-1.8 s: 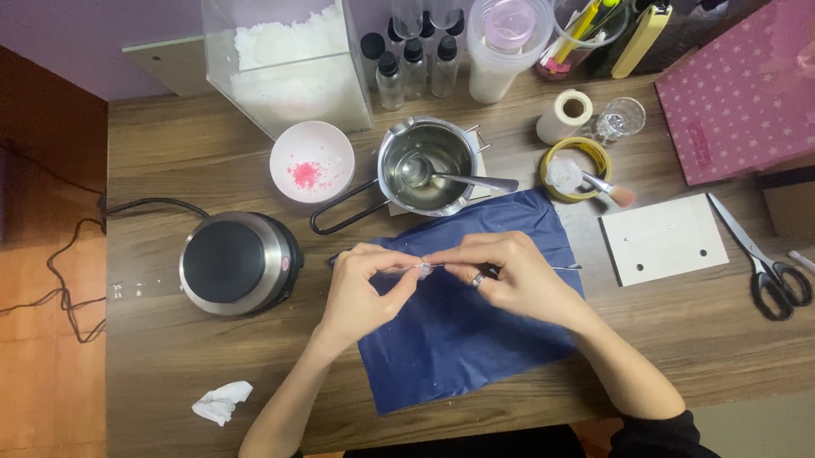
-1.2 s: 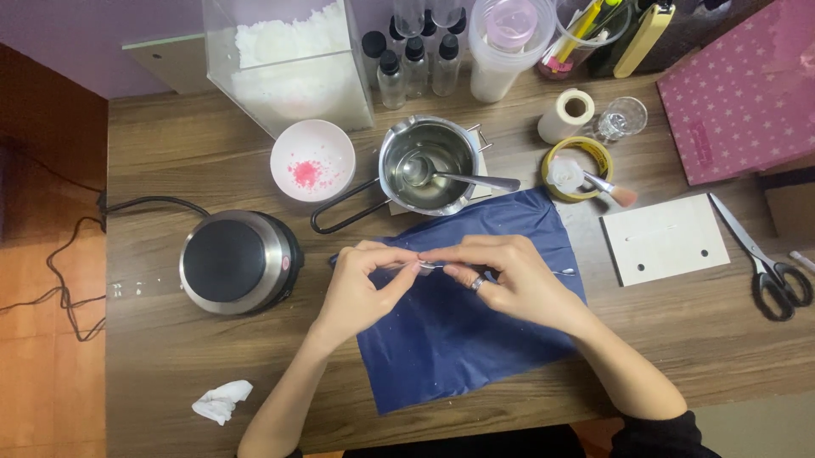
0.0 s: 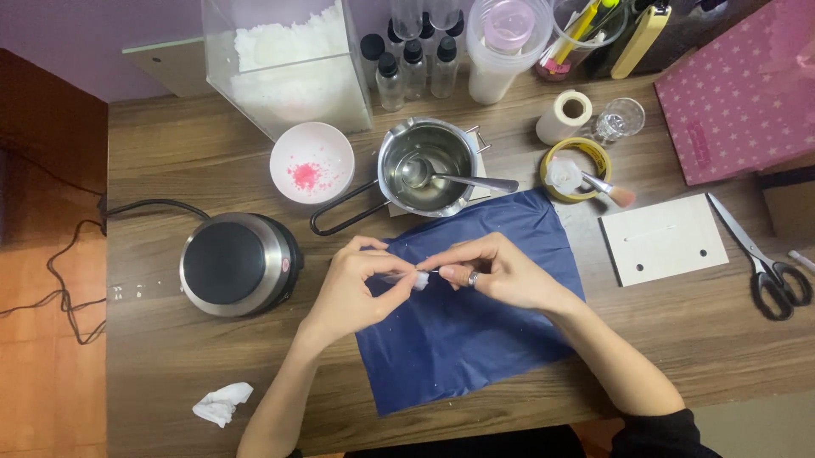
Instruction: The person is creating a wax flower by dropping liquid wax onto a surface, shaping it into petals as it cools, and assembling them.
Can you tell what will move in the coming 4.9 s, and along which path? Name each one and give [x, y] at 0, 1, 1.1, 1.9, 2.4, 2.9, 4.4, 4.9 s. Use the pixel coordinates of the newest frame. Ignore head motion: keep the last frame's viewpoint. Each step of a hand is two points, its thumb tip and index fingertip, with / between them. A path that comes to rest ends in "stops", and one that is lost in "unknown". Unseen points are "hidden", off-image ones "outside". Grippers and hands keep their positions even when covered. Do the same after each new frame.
thin white wax petal: [420, 280] [404, 290] [405, 286] [429, 270] [421, 298] [414, 273] [433, 266] [420, 243]
slim metal sculpting tool: [436, 270] [557, 271] [558, 271] [553, 278] [559, 276] [455, 190] [481, 282] [481, 282]
left hand: [411, 281]/[419, 281] [420, 296]/[424, 299] [418, 292]/[426, 294] [416, 271]/[424, 271] [416, 300]/[422, 300] [412, 269]/[426, 271] [424, 272]/[426, 220] [412, 250]/[416, 226]
right hand: [439, 267]/[418, 263] [450, 286]/[429, 284] [449, 283]/[430, 281] [442, 269]/[420, 260] [460, 285]/[426, 281] [484, 224]/[439, 197] [453, 255]/[440, 235] [417, 247]/[417, 240]

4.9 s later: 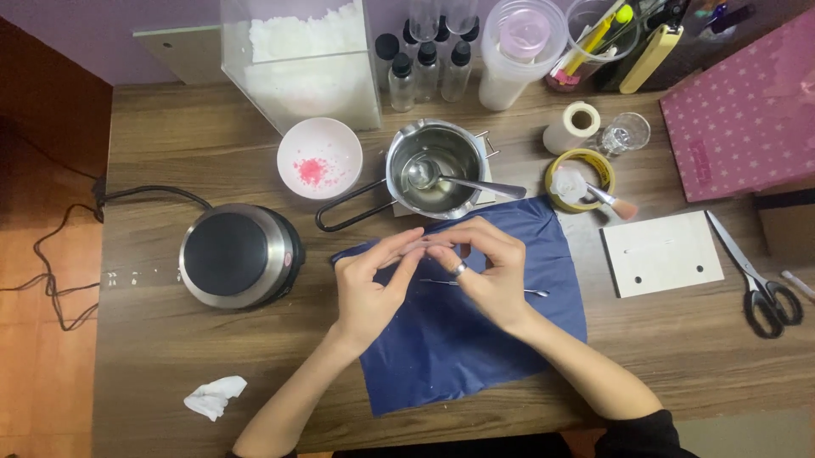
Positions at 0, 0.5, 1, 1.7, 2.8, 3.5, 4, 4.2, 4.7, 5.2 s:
thin white wax petal: [429, 244] [428, 244] [435, 244] [432, 241] [433, 247] [428, 245] [435, 249] [443, 249] [454, 236] [474, 242]
white wax flower: [568, 184] [568, 184] [568, 184] [568, 184] [568, 184] [568, 184] [568, 184] [576, 180] [594, 136] [567, 290]
left hand: [420, 251]/[425, 227] [419, 247]/[420, 231] [421, 248]/[421, 225] [425, 249]/[428, 235] [424, 256]/[421, 243] [426, 256]/[422, 231] [428, 254]/[429, 235] [437, 254]/[438, 233] [445, 245]/[443, 217] [469, 248]/[467, 231]
right hand: [426, 248]/[426, 241] [435, 240]/[437, 234] [431, 247]/[436, 235] [433, 239]/[435, 235] [434, 247]/[432, 243] [437, 245]/[432, 236] [560, 220]/[584, 157] [556, 204]/[577, 151] [582, 162]/[603, 103] [545, 318]/[536, 255]

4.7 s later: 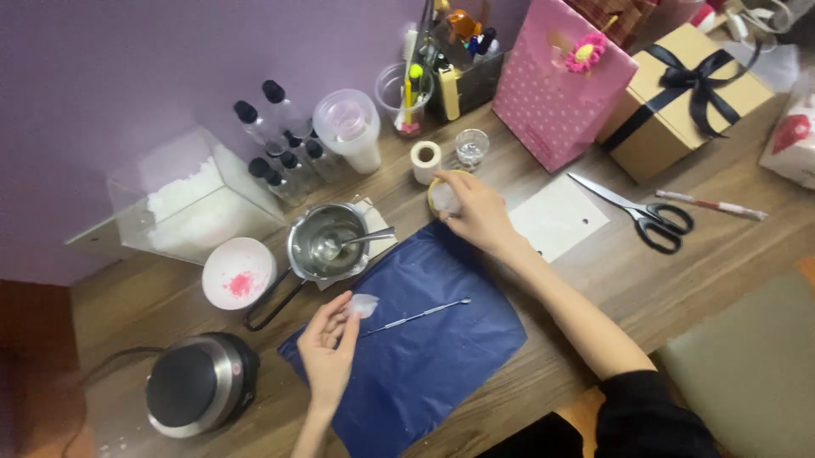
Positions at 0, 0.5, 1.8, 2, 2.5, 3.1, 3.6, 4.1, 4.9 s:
thin white wax petal: [363, 305] [358, 304] [349, 350] [342, 346] [357, 356] [357, 366] [356, 364] [351, 377] hidden
white wax flower: [443, 197] [385, 315] [332, 335] [337, 331] [351, 326] [350, 336] [342, 331] [335, 351] [339, 348]
left hand: [358, 315]/[350, 294] [355, 310]/[350, 298] [332, 371]/[347, 360] [335, 350]/[317, 335] [347, 345]/[349, 344] [354, 340]/[353, 348] [344, 346]/[326, 335] [360, 365]/[339, 350] [351, 356]/[349, 339]
right hand: [446, 217]/[437, 175] [381, 338]/[364, 297] [344, 360]/[338, 314] [344, 355]/[338, 313] [350, 351]/[343, 309] [353, 356]/[341, 314] [336, 398]/[349, 344] [369, 364]/[356, 357] [379, 366]/[358, 356]

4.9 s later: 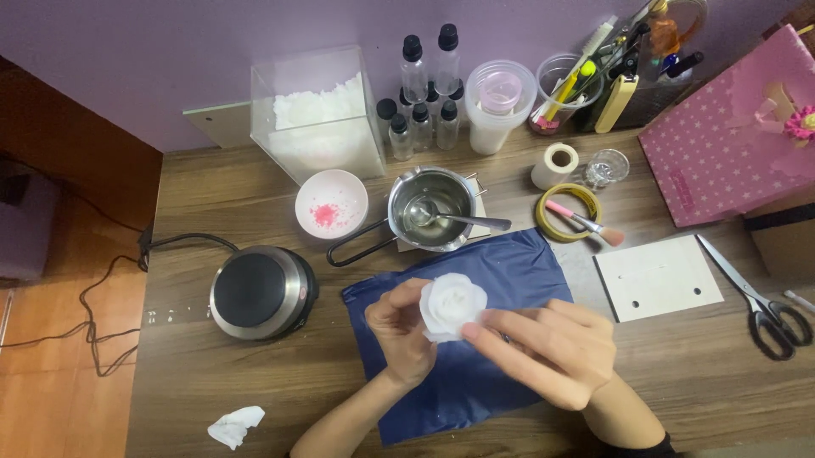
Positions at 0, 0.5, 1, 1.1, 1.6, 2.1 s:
white wax flower: [452, 307] [455, 322] [468, 334] stops
left hand: [441, 312]/[439, 293] [449, 336]/[440, 315] [457, 330]/[445, 332] [457, 331]/[442, 328] [448, 335]/[443, 318] [450, 333]/[437, 335]
right hand: [498, 341]/[472, 322] [490, 347]/[471, 340] [516, 345]/[487, 350] [515, 347]/[485, 352] [494, 352]/[482, 361] [479, 353]/[499, 365]

